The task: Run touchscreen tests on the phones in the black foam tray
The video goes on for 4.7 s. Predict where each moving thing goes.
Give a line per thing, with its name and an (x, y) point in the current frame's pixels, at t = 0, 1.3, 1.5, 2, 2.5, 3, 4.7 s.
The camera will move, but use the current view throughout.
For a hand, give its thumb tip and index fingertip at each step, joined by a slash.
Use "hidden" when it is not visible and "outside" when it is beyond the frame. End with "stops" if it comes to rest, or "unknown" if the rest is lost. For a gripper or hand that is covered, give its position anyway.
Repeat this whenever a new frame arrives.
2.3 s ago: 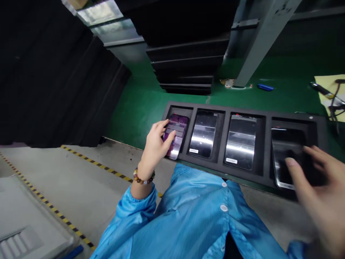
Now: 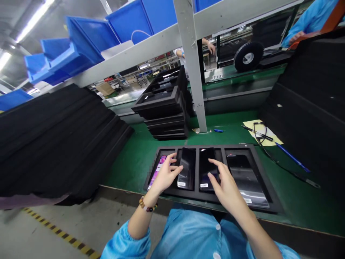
black smartphone: (187, 169) (180, 178) (177, 175) stops
black smartphone: (209, 170) (204, 179) stops
long blue pen: (293, 158) (293, 158) (293, 158) (293, 158) (293, 158) (293, 158) (292, 196)
left hand: (184, 166)/(177, 155) (179, 179)/(178, 169) (175, 179)/(174, 171) (205, 203)/(210, 187) (184, 182)/(185, 168) (205, 200)/(210, 186) (141, 161)/(148, 161)

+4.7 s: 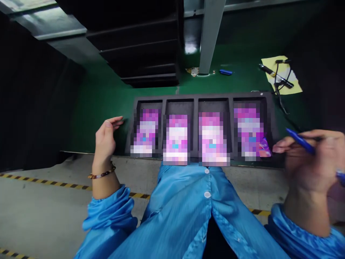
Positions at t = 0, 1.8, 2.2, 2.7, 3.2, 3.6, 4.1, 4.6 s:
long blue pen: (313, 151) (268, 181) (267, 175) (269, 175) (243, 184) (234, 176) (236, 177) (234, 175)
left hand: (108, 121)/(121, 119) (121, 124)/(135, 123) (122, 125)/(136, 123) (122, 124)/(135, 123) (130, 127)/(142, 125) (137, 129)/(149, 128) (138, 129)/(148, 128) (141, 133)/(151, 126)
right hand: (322, 144)/(305, 140) (230, 159)/(247, 171) (229, 156)/(248, 169) (232, 154)/(248, 169) (214, 162)/(229, 170) (207, 157)/(223, 169) stops

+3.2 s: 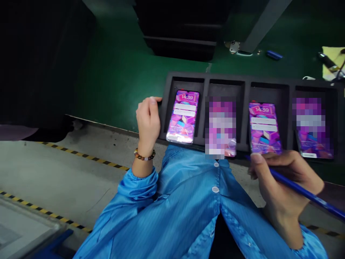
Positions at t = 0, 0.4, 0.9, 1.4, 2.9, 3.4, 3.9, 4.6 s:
long blue pen: (296, 188) (285, 177) (286, 178) (286, 175) (221, 158) outside outside outside
left hand: (152, 99)/(162, 101) (161, 102)/(169, 106) (162, 103)/(168, 106) (166, 108)/(173, 104) (173, 119)/(182, 104) (172, 110)/(178, 102) (185, 120)/(189, 117) (177, 107)/(176, 93)
right hand: (248, 157)/(265, 168) (238, 150)/(255, 166) (237, 150)/(252, 166) (242, 149)/(257, 167) (190, 140)/(204, 151) (327, 116)/outside (328, 139)/(328, 127) outside

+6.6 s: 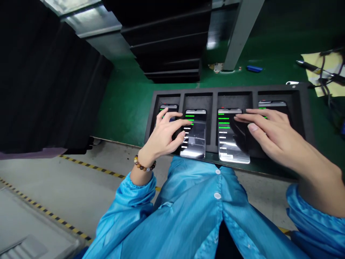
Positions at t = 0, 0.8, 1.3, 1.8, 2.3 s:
left hand: (184, 131)/(192, 124) (161, 123)/(168, 118) (179, 135)/(189, 129) stops
right hand: (250, 127)/(236, 118) (261, 133)/(244, 122) (314, 141)/(291, 132) (308, 153)/(291, 147) (306, 136)/(287, 126)

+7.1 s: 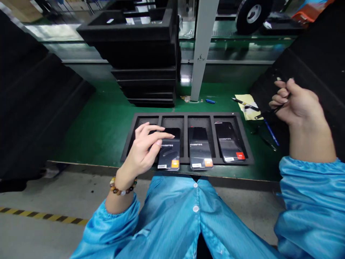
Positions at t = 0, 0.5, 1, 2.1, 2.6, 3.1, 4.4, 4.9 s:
black smartphone: (229, 141) (229, 141) (231, 144) (234, 151) stops
short black USB cable: (276, 106) (274, 142) (271, 187) (247, 180) stops
short black USB cable: (267, 112) (265, 150) (261, 204) (247, 186) (274, 197) (210, 182) (208, 176) (208, 176)
short black USB cable: (263, 137) (263, 137) (263, 137) (263, 137) (263, 137) (263, 137) (242, 112) (217, 137)
left hand: (159, 140)/(171, 138) (192, 144)/(201, 144) (232, 125)/(225, 127) (239, 128)/(226, 133) (217, 121)/(206, 125) (208, 125)/(198, 130) (191, 123)/(186, 126) (176, 132)/(175, 132)

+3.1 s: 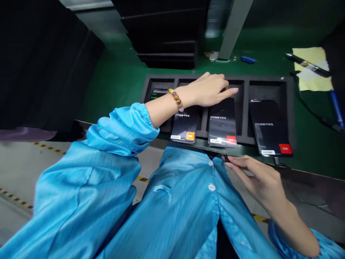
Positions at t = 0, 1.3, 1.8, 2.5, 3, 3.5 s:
short black USB cable: (310, 108) (300, 74) (249, 109) (189, 150) stops
left hand: (242, 90)/(223, 99) (218, 84)/(207, 92) (194, 97)/(193, 100) (198, 94)/(193, 103) (196, 93)/(190, 104) (142, 109)/(140, 89)
right hand: (229, 168)/(230, 164) (308, 58)/(311, 84) unknown

